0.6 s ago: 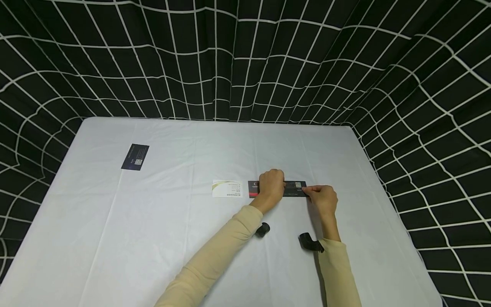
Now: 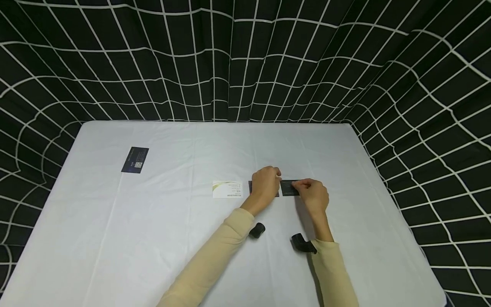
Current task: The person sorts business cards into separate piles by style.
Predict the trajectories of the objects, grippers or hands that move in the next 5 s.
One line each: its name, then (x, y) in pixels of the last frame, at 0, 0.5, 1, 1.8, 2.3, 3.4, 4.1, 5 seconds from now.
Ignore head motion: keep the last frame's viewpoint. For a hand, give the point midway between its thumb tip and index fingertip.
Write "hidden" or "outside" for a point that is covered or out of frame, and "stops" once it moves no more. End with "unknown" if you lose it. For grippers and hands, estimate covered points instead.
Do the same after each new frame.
dark business card with QR code: (135, 159) (135, 159) (135, 159) (135, 159) (131, 161) (149, 157) (222, 165) (292, 181)
left hand: (285, 176) (241, 163) (180, 157) (128, 168) (136, 168) (144, 159) (214, 167) (286, 183)
right hand: (300, 183) (243, 169) (191, 166) (144, 157) (141, 159) (167, 149) (240, 161) (308, 182)

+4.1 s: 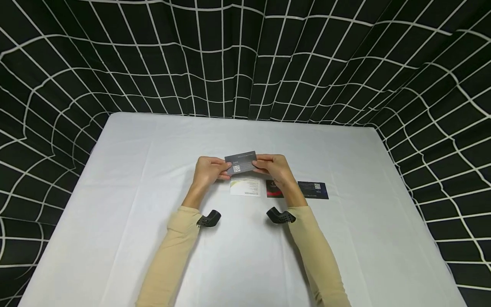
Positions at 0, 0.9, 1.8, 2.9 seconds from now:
dark business card with QR code: (241, 163) (312, 183) (316, 188) (314, 189)
left hand: (234, 164) (306, 185) stops
right hand: (259, 160) (328, 185) (333, 190) (332, 194)

